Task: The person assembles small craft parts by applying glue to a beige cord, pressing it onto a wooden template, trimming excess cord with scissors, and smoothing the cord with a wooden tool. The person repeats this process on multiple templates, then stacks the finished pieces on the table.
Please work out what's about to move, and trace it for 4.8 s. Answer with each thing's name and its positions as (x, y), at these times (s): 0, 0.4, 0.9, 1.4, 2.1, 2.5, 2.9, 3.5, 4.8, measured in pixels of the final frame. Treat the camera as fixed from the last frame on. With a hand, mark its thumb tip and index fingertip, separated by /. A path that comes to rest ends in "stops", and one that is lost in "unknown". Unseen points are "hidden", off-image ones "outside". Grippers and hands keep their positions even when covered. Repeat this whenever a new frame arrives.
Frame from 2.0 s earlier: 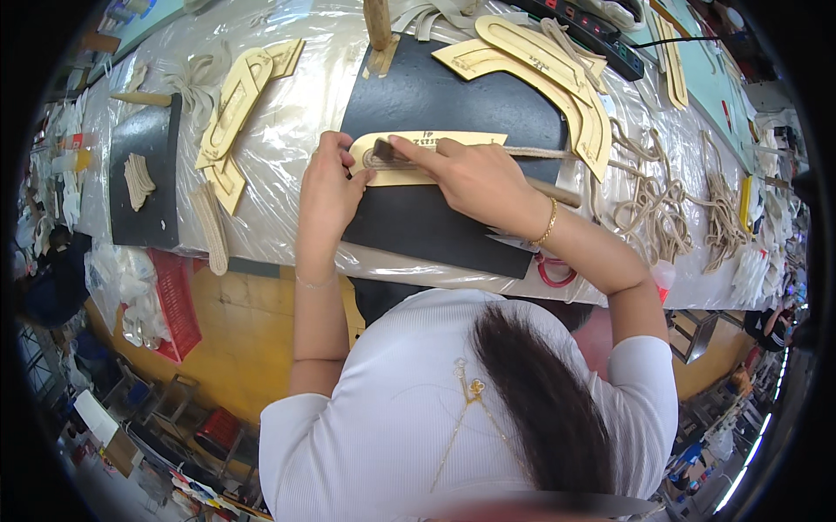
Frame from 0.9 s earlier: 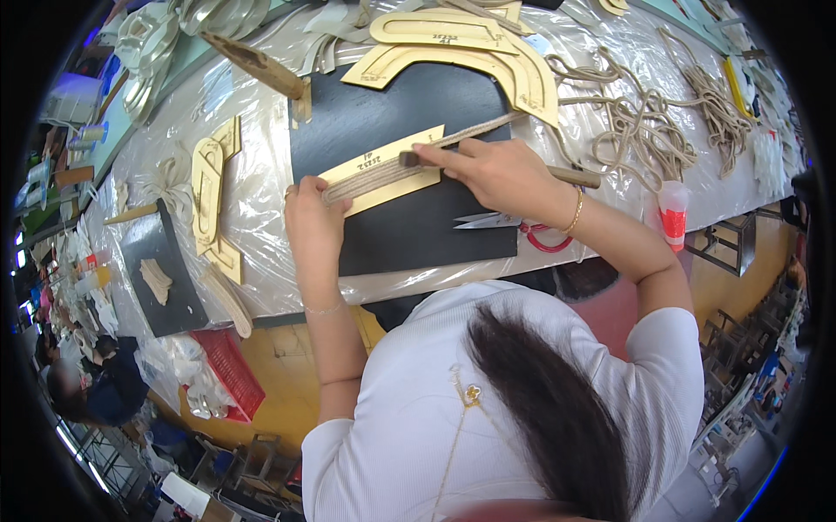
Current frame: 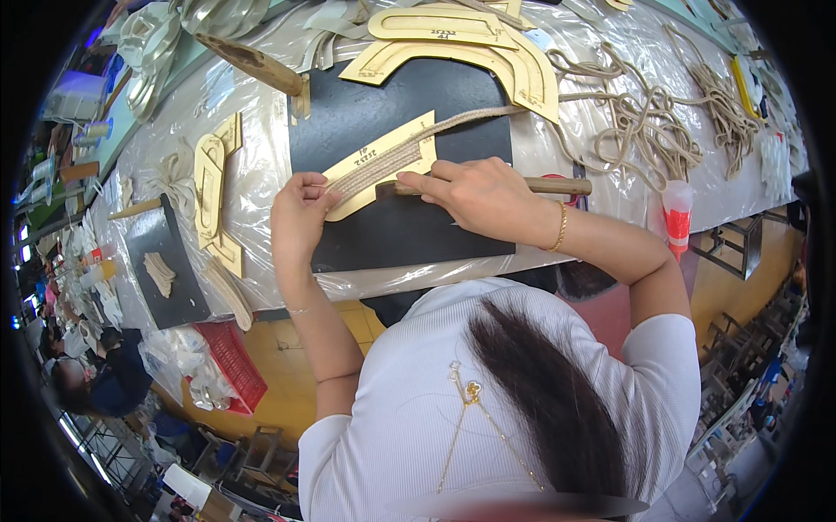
wooden-handled hammer: (481, 188) (478, 187) (517, 139) (508, 132) stops
red-handled scissors: (554, 187) (554, 187) (554, 187) (516, 216) (496, 227) (484, 230) (481, 228) (494, 196) (503, 205)
glue bottle with red tape: (677, 217) (677, 217) (677, 217) (677, 217) (677, 217) (677, 217) (677, 217) (677, 217) (630, 118)
straight slotted wooden template: (378, 167) (363, 182) stops
coiled beige cord piece: (374, 170) (313, 161) (347, 178) (364, 159) (424, 246) (415, 251) (416, 250) (388, 212) (458, 211)
left hand: (337, 193)/(323, 183) (278, 185)/(246, 159) (316, 211)/(307, 189) (385, 161)/(369, 148) (441, 180)/(442, 184) (442, 190)/(440, 197) (436, 192)/(437, 197) (380, 169)/(382, 150) (483, 226)/(472, 167)
right hand: (430, 200)/(406, 179) (428, 201)/(405, 179) (486, 148)/(468, 120) (556, 228)/(549, 205) (496, 291)/(477, 239) (492, 283)/(474, 250) (471, 268)/(489, 256) (516, 230)/(526, 199) (704, 206)/(568, 48)

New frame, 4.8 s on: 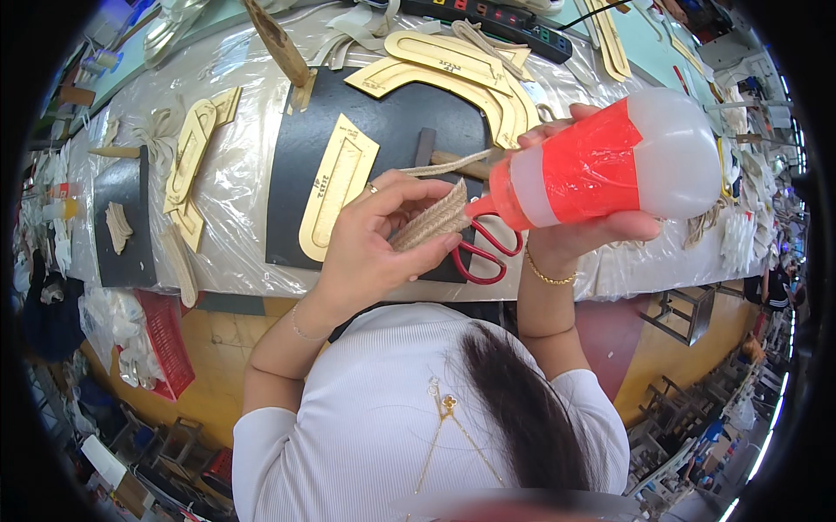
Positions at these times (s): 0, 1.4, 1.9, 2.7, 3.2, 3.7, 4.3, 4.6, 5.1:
glue bottle with red tape: (601, 164) (596, 207) (538, 135) (457, 99) (376, 94) (351, 143) (515, 40) (606, 107) (621, 113)
straight slotted wooden template: (337, 187) (337, 187) (337, 187) (337, 187) (337, 187) (336, 208) (343, 179) (335, 185) (335, 185)
coiled beige cord piece: (428, 223) (428, 231) (427, 239) (181, 250) (181, 266) stops
long beige cord: (451, 166) (451, 166) (451, 166) (451, 166) (451, 166) (451, 166) (451, 166) (444, 163) (472, 148)
left hand: (446, 245)/(448, 189) (450, 247)/(441, 194) (433, 269)/(437, 205) (193, 246)/(155, 231) (220, 242)/(170, 229) (356, 253)/(308, 221) (359, 234)/(315, 195) (399, 185)/(396, 162) (448, 141)/(446, 128)
right hand: (655, 244)/(560, 101) (641, 292)/(601, 120) (565, 204)/(547, 80) (480, 117)/(480, 65) (357, 120)/(377, 83) (331, 179)/(342, 140) (538, 81)/(551, 25) (673, 136)/(627, 79) (678, 149)/(626, 74)

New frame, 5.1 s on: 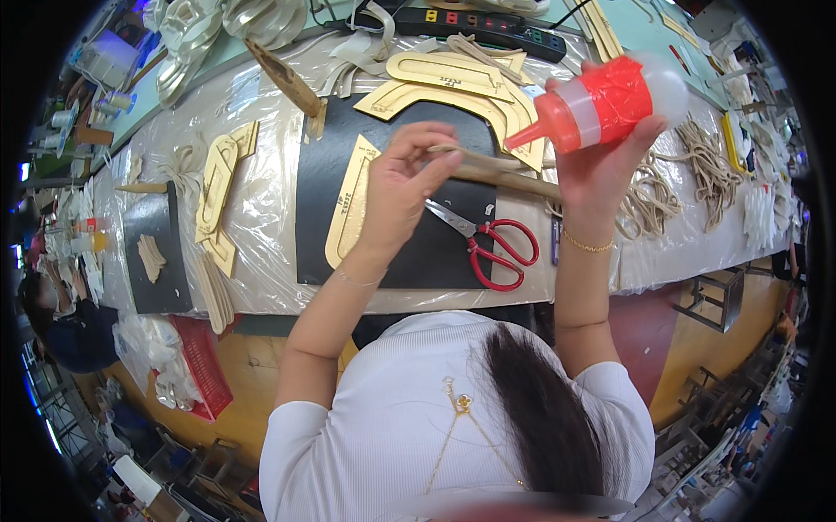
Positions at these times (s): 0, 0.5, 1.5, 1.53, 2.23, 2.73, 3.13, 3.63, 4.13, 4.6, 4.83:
glue bottle with red tape: (605, 104) (618, 98) (625, 259) (626, 258) (627, 255) stops
straight slotted wooden template: (353, 202) (353, 202) (353, 202) (353, 202) (353, 202) (353, 202) (353, 202) (353, 202) (375, 208) stops
long beige cord: (478, 158) (510, 173) (617, 175) stops
translucent white backing strip: hidden hidden (377, 19) (376, 20) (357, 35) (376, 40) (331, 169) (348, 200) (350, 228) (358, 228) (357, 229)
left hand: (453, 155)/(450, 143) (503, 177)/(505, 161) (381, 40)/(380, 36) (378, 39)/(377, 37) (342, 50)/(349, 47) (299, 30)/outside (317, 169)/(316, 74) (326, 239)/(286, 197) (360, 267)/(327, 232) (361, 269)/(351, 239) (361, 269)/(351, 239)
right hand: (669, 130)/(612, 64) (636, 147)/(630, 61) (615, 280)/(634, 250) (616, 278)/(634, 247) (631, 257)/(648, 224) (460, 84)/(453, 41) (331, 189)/(327, 165) (355, 194)/(364, 199) (351, 230)/(359, 219) stops

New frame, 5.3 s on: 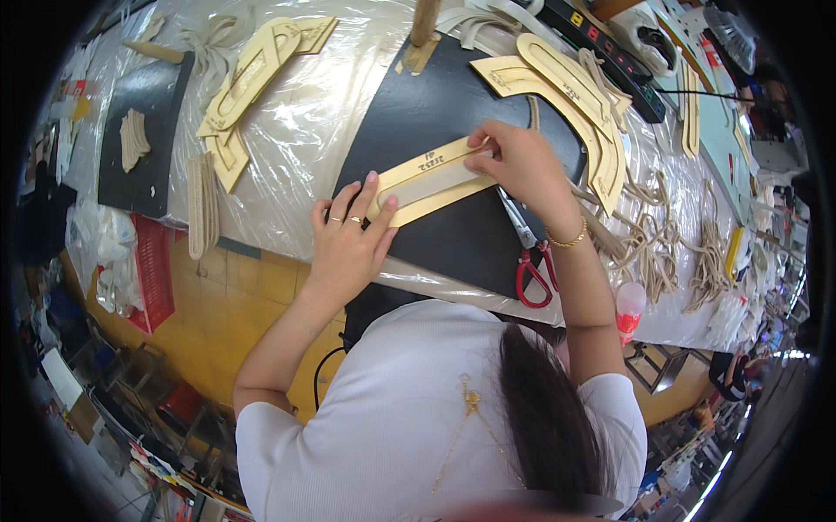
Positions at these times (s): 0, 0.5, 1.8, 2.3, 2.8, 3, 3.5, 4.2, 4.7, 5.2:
straight slotted wooden template: (434, 180) (428, 181) (407, 168) (429, 187) (440, 192) stops
long beige cord: (647, 239) (647, 239) (647, 239) (596, 200) (571, 214) (525, 216) (563, 127) (674, 132) (616, 162) (627, 169)
translucent white backing strip: (432, 181) (427, 183) (411, 170) (433, 188) (457, 199) stops
left hand: (388, 231)/(395, 199) (385, 232)/(391, 200) (398, 265)/(392, 226) (427, 245)/(437, 192) (465, 237)/(471, 215) (431, 225)/(438, 206) (221, 66)/(213, 40) (501, 54)/(515, 26) (294, 37)/(290, 29) (321, 75)/(324, 62)
right hand: (470, 161)/(477, 147) (470, 159)/(477, 146) (563, 232)/(570, 218) (521, 136)/(535, 135) (499, 249)/(516, 220) (535, 247)/(545, 223) (716, 247)/(721, 244) (783, 323)/(786, 319) (715, 288)/(718, 283) (739, 322)/(744, 312)

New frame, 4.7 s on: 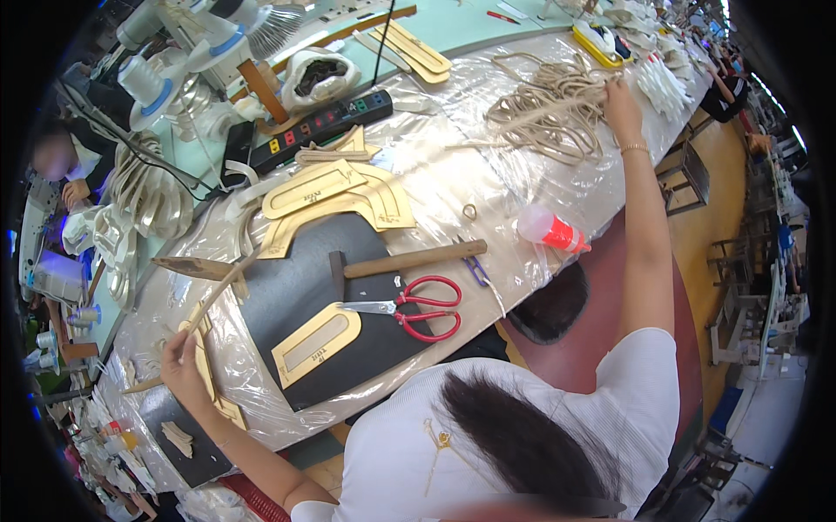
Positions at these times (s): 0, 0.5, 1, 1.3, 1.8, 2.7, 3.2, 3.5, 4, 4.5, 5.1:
long beige cord: (418, 162) (436, 150) (384, 226) (407, 236) (454, 255) (427, 238) (368, 283) (343, 331) (345, 335) (302, 359) (305, 350)
left hand: (190, 338)/(185, 334) (217, 343)/(213, 335) (235, 335)/(221, 319) (332, 289)/(319, 259) (433, 275)/(434, 258) (313, 319)/(308, 305) (349, 313)/(347, 305) (345, 343)/(343, 332) (329, 362)/(323, 349) (310, 372)/(305, 362) (323, 379)/(309, 369)
right hand: (605, 97)/(603, 89) (657, 77)/(650, 65) (424, 211)/(421, 195) (447, 232)/(446, 222) (474, 253)/(474, 247) (572, 148)/(574, 145) (400, 268)/(379, 246) (357, 326)/(361, 322) (380, 313)/(388, 309) (327, 349)/(320, 341) (316, 341)/(317, 337)

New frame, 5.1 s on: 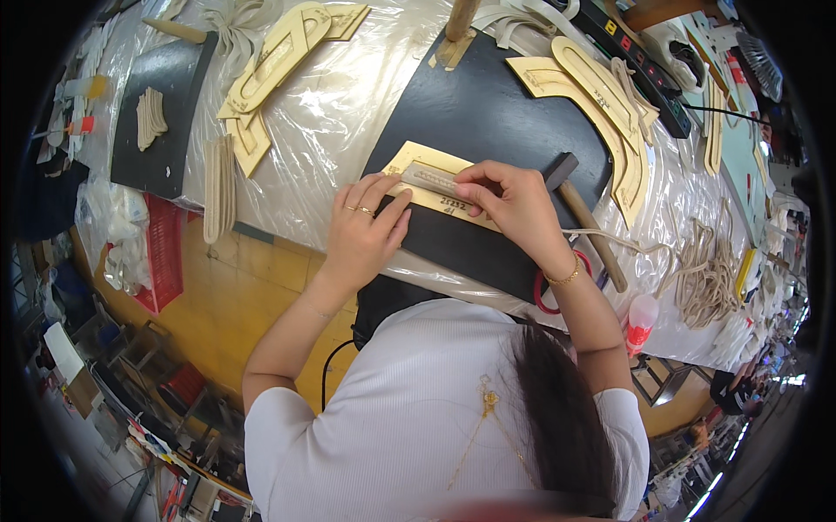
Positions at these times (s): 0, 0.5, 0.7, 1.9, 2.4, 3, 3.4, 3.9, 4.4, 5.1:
red-handled scissors: (551, 278) (551, 278) (551, 278) (551, 278) (551, 278) (551, 278) (551, 278) (556, 250) (553, 290) (581, 274)
straight slotted wooden template: (444, 185) (442, 186) (443, 186) (444, 188) (442, 188) (442, 187) (441, 187) (444, 185) (435, 219) (496, 246)
long beige cord: (451, 187) (441, 186) (441, 186) (460, 192) (544, 219) (492, 207) (491, 207) (525, 217) (550, 202) (607, 221)
translucent white backing strip: (440, 177) (433, 175) (434, 174) (446, 181) (449, 180) (454, 183) (453, 184) (471, 189) (456, 226) (530, 262)
left hand: (402, 215)/(406, 194) (419, 219)/(422, 181) (421, 220)/(423, 178) (405, 214)/(415, 176) (442, 228)/(455, 190) (446, 222)/(462, 188) (454, 225)/(477, 196) (467, 225)/(482, 179) (485, 224)/(476, 197) (562, 250)/(562, 228)
right hand: (459, 188)/(458, 181) (449, 184)/(448, 180) (449, 185)/(448, 179) (472, 202)/(474, 195) (468, 204)/(471, 195) (508, 219)/(509, 211) (506, 218)/(509, 212) (554, 262)/(571, 237) (536, 311)/(568, 287) (538, 314)/(597, 270)

